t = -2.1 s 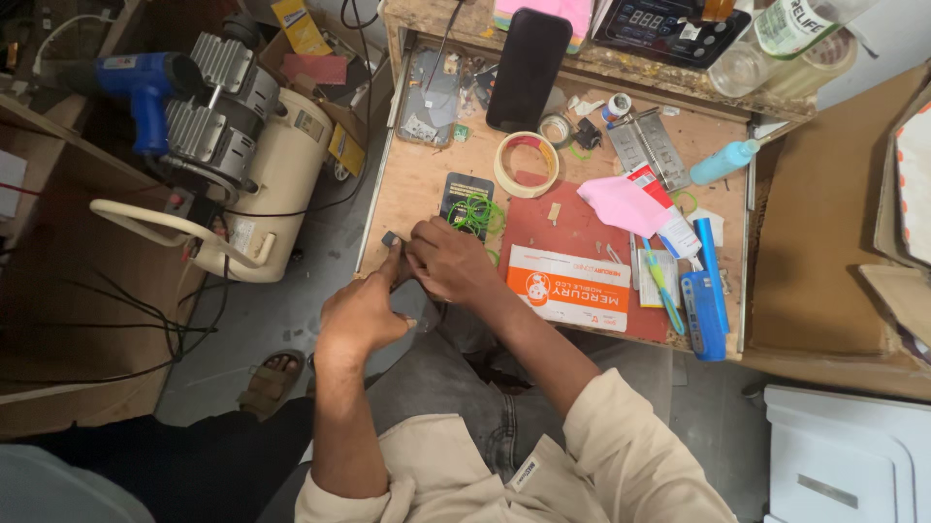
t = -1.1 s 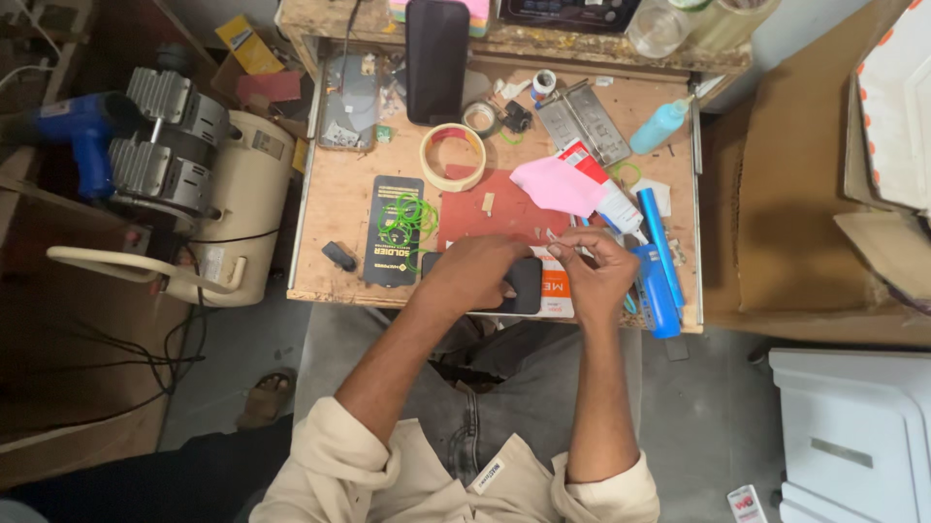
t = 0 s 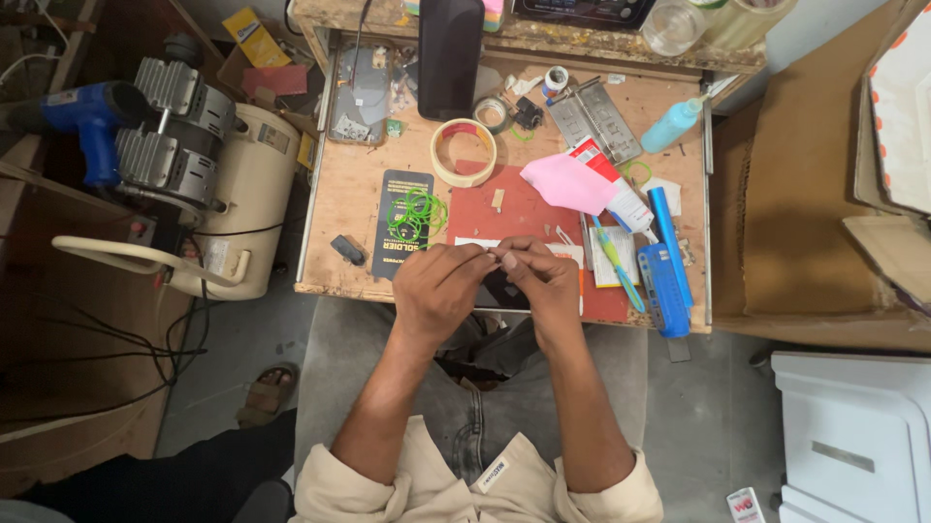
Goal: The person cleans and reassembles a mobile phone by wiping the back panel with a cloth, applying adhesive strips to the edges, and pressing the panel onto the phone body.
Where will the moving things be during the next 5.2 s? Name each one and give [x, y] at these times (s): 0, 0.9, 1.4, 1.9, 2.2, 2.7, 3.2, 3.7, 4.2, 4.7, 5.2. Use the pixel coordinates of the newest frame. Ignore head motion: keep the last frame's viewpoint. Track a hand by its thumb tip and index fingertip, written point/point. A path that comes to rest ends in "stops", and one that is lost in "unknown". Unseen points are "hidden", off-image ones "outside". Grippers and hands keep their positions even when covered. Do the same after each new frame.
left hand: [492, 263]/[489, 258] [481, 272]/[489, 271] [461, 230]/[454, 227] [486, 240]/[476, 236] [481, 245]/[474, 240] [471, 219]/[471, 215] [496, 265]/[498, 246] [487, 270]/[497, 263] [483, 273]/[495, 267] [473, 251]/[470, 246] [465, 243]/[459, 241]
right hand: [503, 260]/[493, 255] [495, 272]/[496, 267] [565, 233]/[549, 252] [543, 247]/[545, 238] [545, 247]/[545, 230] [541, 247]/[543, 239] [515, 260]/[517, 252] [504, 270]/[507, 262] [504, 268]/[504, 264] [547, 235]/[543, 256] [511, 235]/[506, 225]

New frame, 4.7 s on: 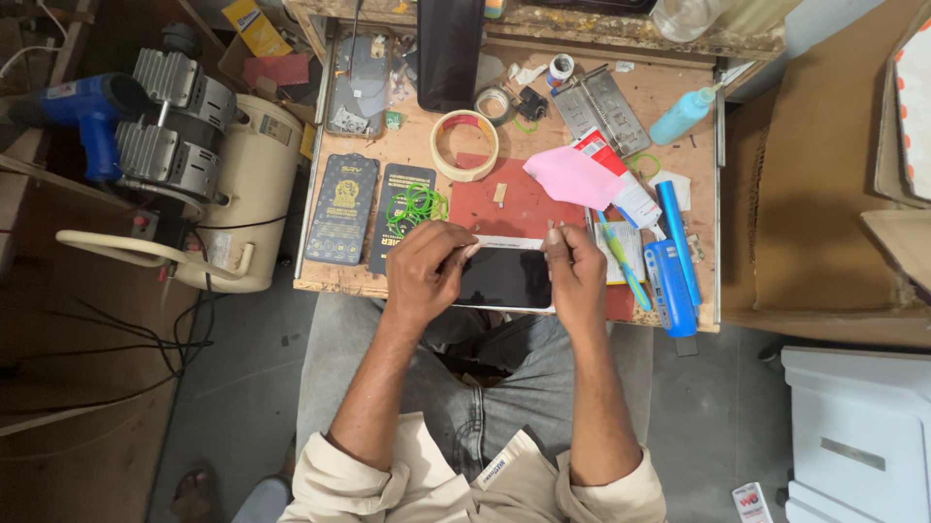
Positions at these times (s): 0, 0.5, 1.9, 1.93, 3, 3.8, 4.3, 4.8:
black smartphone: [498, 278] [498, 278] [513, 278] [515, 277] [510, 336] [498, 403] [503, 426] [505, 425]
left hand: [472, 245]/[468, 240] [463, 237]/[457, 235] [537, 278]/[522, 235] [535, 286]/[522, 234] [530, 351]/[532, 326] [533, 414]/[522, 384] [529, 432]/[522, 410] [528, 431]/[521, 408]
right hand: [549, 228]/[545, 250] [511, 228]/[506, 218] [581, 237]/[586, 230] [592, 235]/[596, 229] [567, 346]/[572, 333] [549, 396]/[531, 372] [565, 432]/[553, 397] [568, 440]/[562, 405]

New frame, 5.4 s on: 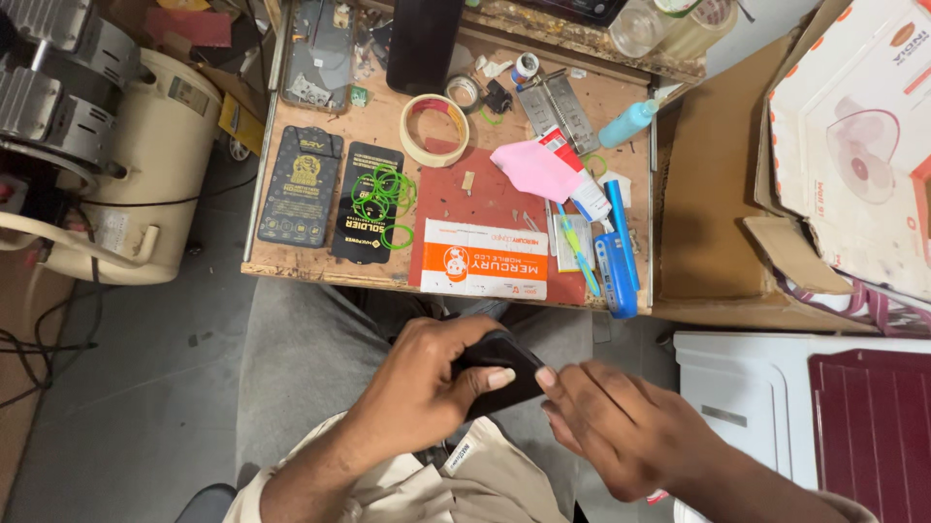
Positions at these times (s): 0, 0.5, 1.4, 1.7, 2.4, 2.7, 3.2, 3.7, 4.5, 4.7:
black smartphone: [498, 373] [486, 369] [495, 377] [503, 380] [501, 360] [490, 359] [480, 372] [475, 365] [468, 373] [469, 375]
left hand: [505, 377]/[494, 360] [498, 372]/[485, 356] [501, 377]/[495, 356] [504, 387]/[506, 362] [492, 366]/[493, 343] [491, 371]/[501, 349] [491, 379]/[480, 360] [487, 376]/[480, 357] [474, 377]/[480, 352] [482, 374]/[475, 362]
right hand: [555, 399]/[555, 366] [532, 378]/[531, 350] [570, 385]/[580, 371] [550, 381]/[566, 370] [623, 383]/[630, 387] [499, 368]/[510, 354] [513, 354]/[514, 344] [514, 365]/[506, 343] [499, 382]/[501, 350] [527, 388]/[532, 359]

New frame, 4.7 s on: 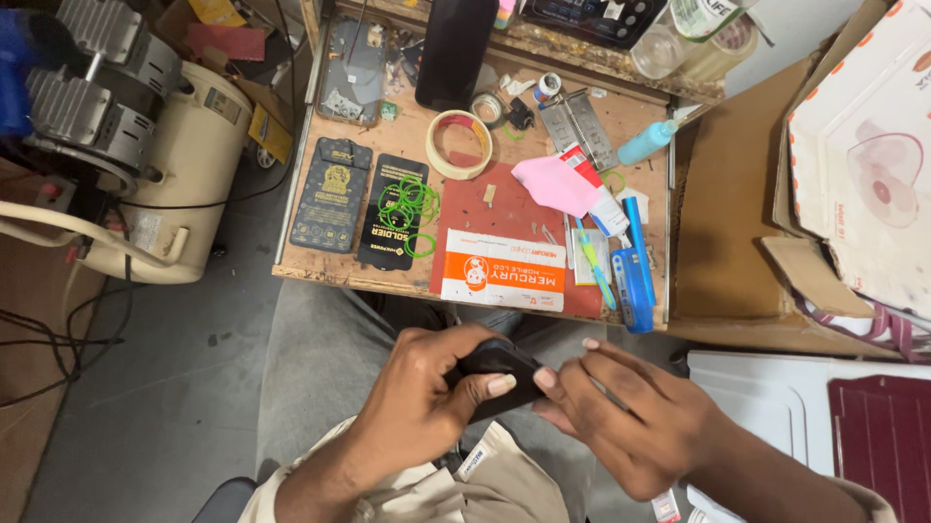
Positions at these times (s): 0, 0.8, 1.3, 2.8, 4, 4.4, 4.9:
black smartphone: [492, 378] [488, 392] [486, 392] [486, 352] [479, 338] stops
left hand: [504, 377]/[497, 365] [507, 378]/[495, 370] [508, 371]/[502, 362] [488, 337]/[474, 331] [475, 328]/[462, 317] [477, 323]/[465, 320] [476, 325]/[465, 311]
right hand: [548, 393]/[555, 363] [559, 411]/[580, 410] [554, 396]/[568, 387] [532, 293]/[525, 294] [531, 316]/[508, 286] [530, 294]/[513, 290] [523, 294]/[511, 288]

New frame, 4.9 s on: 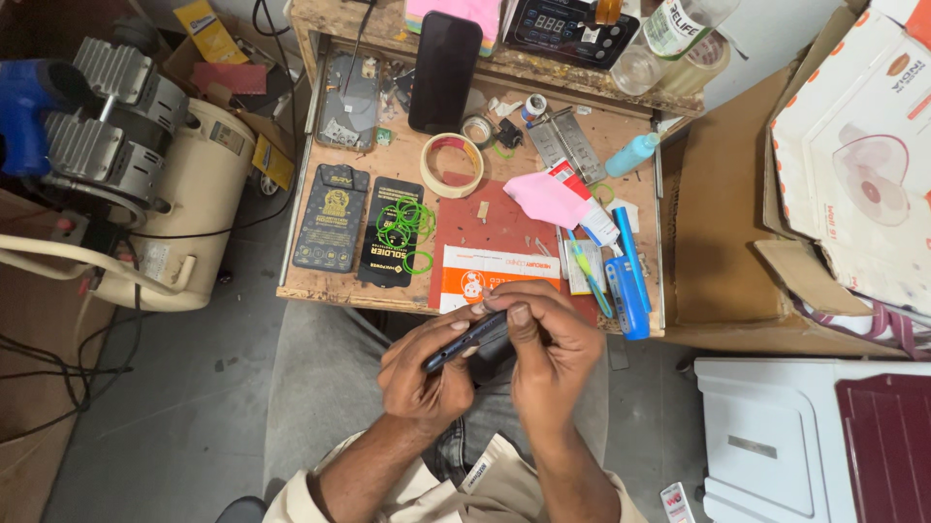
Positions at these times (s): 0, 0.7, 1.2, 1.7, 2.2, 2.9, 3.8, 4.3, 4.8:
black smartphone: [471, 341] [466, 338] [466, 336] [468, 337] [464, 338] [491, 326] [480, 288] [472, 292] [465, 296]
left hand: [467, 333]/[456, 320] [460, 331]/[449, 319] [464, 333]/[450, 318] [463, 336]/[453, 318] [461, 334]/[448, 319] [484, 300]/[473, 289] [456, 262]/[453, 253] stops
right hand: [509, 301]/[499, 297] [469, 342]/[489, 301] [489, 334]/[489, 293] [469, 341]/[492, 304] [466, 333]/[484, 301] [493, 344]/[526, 268] [493, 246]/[497, 239] [466, 259]/[461, 244] [494, 288]/[473, 256]

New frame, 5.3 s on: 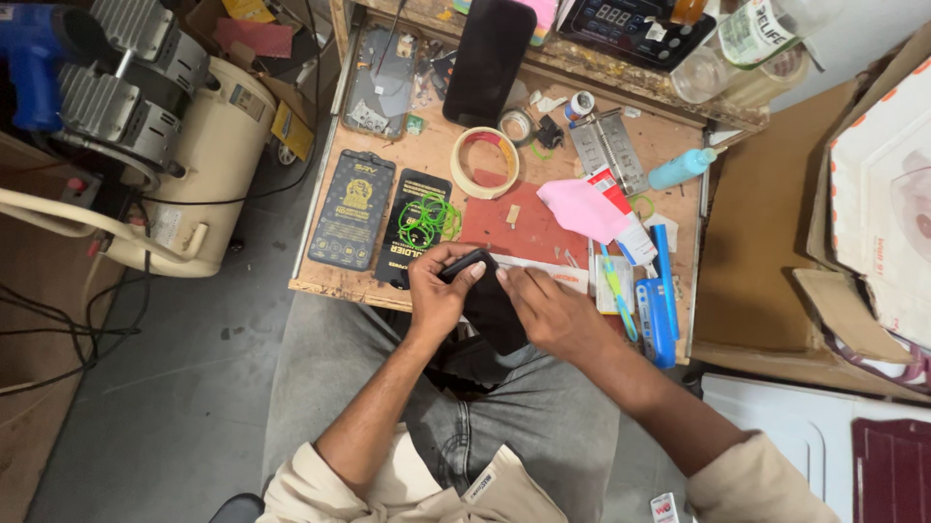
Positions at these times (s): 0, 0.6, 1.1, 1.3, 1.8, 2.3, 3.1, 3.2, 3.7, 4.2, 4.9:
black smartphone: [486, 302] [488, 307] [486, 306] [489, 306] [487, 299] [506, 281] [498, 285] [494, 282] [484, 283] stops
right hand: [524, 305]/[506, 270] [524, 310]/[506, 271] [531, 313]/[506, 272] [532, 321]/[511, 280] [527, 307]/[507, 269] [536, 280]/[538, 239] [522, 302]/[507, 258] [519, 301]/[507, 249] [512, 295]/[494, 255] [508, 296]/[493, 259] [500, 298]/[492, 258]

